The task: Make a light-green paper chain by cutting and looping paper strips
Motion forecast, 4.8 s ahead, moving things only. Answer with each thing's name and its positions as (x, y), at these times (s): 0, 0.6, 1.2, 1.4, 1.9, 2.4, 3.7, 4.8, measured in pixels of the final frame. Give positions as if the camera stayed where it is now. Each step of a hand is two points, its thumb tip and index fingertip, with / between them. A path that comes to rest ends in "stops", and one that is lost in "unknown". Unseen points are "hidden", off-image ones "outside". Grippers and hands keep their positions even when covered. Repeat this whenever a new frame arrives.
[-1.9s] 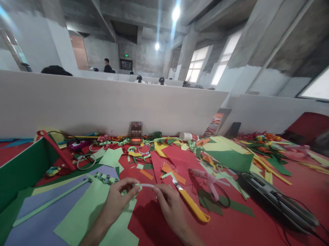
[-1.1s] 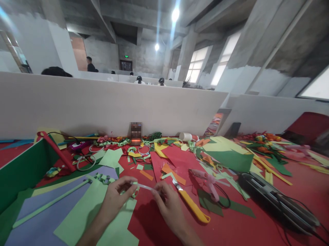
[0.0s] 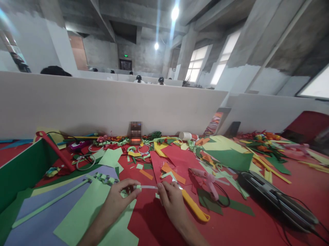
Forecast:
translucent glue stick: (149, 187) (150, 177) (156, 187) (145, 168) (141, 180) (160, 170) stops
light-green paper chain: (113, 181) (113, 180) (111, 180) (110, 180) (109, 178) (109, 179) (118, 180) (119, 176)
yellow-handled knife: (191, 202) (191, 202) (191, 202) (191, 202) (191, 202) (191, 202) (186, 196) (144, 216)
light-green paper sheet: (93, 216) (93, 216) (93, 216) (93, 216) (93, 216) (93, 216) (94, 217) (109, 224)
left hand: (140, 189)/(139, 186) (132, 178)/(131, 175) (136, 184)/(140, 181) (137, 183)/(137, 178) (136, 181)/(133, 176) (132, 177)/(133, 172) (123, 227)/(131, 195) (135, 190)/(137, 181)
right hand: (158, 183)/(160, 198) (158, 183)/(158, 189) (157, 177)/(154, 179) (150, 175)/(148, 174) (150, 184)/(143, 182) (170, 175)/(166, 174) (188, 200)/(185, 194) (155, 235)/(143, 208)

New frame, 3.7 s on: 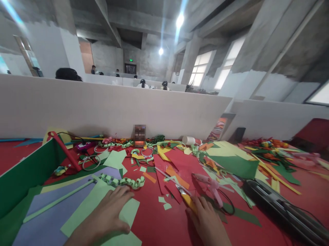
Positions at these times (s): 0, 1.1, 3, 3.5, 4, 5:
yellow-handled knife: (189, 202) (147, 220) hidden hidden (205, 231) (205, 226)
light-green paper sheet: (99, 217) (112, 225) (113, 226) (113, 228) (102, 225) (107, 222)
short light-green paper strip: hidden hidden hidden (149, 222) (152, 222) (139, 187)
left hand: (127, 230)/(134, 197) (138, 193)/(141, 184) (143, 205)/(141, 186) (143, 205)/(142, 186) (151, 218)/(147, 201) (145, 189)/(142, 189)
right hand: (191, 206)/(188, 199) (157, 240)/(146, 211) unknown

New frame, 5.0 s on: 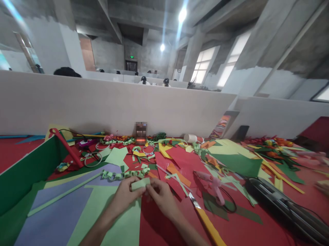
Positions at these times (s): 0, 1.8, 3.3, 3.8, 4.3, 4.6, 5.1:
short light-green paper strip: (140, 184) (142, 190) (137, 200) (136, 199) (138, 194) (143, 191) (145, 187)
right hand: (147, 184)/(147, 189) (147, 186)/(148, 191) (141, 196)/(142, 200) (141, 196)/(142, 200) (145, 189)/(146, 194) (147, 186)/(148, 192) (150, 187)/(145, 186)

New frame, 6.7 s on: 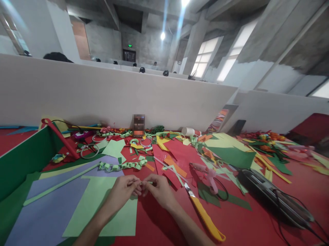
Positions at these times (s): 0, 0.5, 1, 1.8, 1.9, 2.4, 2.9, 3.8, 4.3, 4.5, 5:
short light-green paper strip: (141, 183) (146, 174) (147, 180) (140, 180) (139, 180) (140, 177) (138, 177) (139, 177) (145, 178) (147, 178) (147, 181)
left hand: (144, 180)/(143, 186) (143, 175)/(143, 179) (148, 183)/(146, 194) (141, 174)/(136, 186) (139, 174)/(133, 186) (139, 172)/(137, 174) (143, 176)/(139, 184) (136, 170)/(134, 173) (146, 181)/(145, 190) (148, 182)/(145, 191) (150, 185)/(149, 195)
right hand: (141, 181)/(143, 187) (147, 174)/(146, 179) (149, 172)/(147, 178) (144, 182)/(145, 175) (144, 183)/(144, 174) (140, 185)/(141, 179) (138, 184)/(139, 189) (143, 179)/(143, 188) (144, 179)/(146, 186) (144, 178)/(148, 187) (148, 174)/(150, 188)

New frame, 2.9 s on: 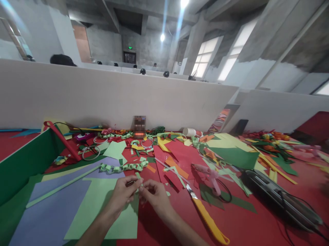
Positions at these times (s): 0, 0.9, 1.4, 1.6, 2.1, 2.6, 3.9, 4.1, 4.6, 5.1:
short light-green paper strip: (139, 178) (140, 179) (146, 179) (148, 180) (148, 183) (151, 184) (139, 181) (143, 183) stops
left hand: (144, 178)/(141, 186) (137, 172)/(135, 174) (147, 183)/(146, 192) (149, 184)/(147, 193) (151, 187)/(150, 197) (152, 190)/(149, 201) (141, 178)/(140, 188) (143, 182)/(136, 197) (145, 189)/(148, 191) (147, 187)/(148, 192)
right hand: (139, 186)/(140, 190) (144, 180)/(144, 190) (145, 181)/(148, 188) (145, 180)/(149, 189) (149, 176)/(152, 189) (152, 172)/(152, 192) (141, 191)/(140, 185) (145, 185)/(144, 189) (146, 181)/(146, 182) (147, 182)/(145, 186)

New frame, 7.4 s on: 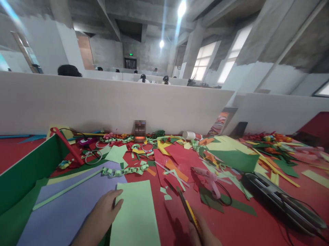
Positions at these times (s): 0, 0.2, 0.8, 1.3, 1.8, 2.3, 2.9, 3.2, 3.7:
yellow-handled knife: hidden (171, 209) (138, 191) (141, 195) (140, 197) (140, 198) (140, 200) (140, 200) (141, 203)
light-green paper sheet: (135, 214) (134, 212) (130, 210) (131, 208) (130, 211) (131, 211) (132, 213) stops
left hand: (119, 199)/(123, 191) (118, 201)/(122, 191) (130, 193)/(135, 183) (128, 192)/(135, 181) (129, 191)/(135, 181) (126, 184)/(136, 179) (131, 181)/(139, 182) (130, 180)/(138, 182) (134, 180)/(137, 182)

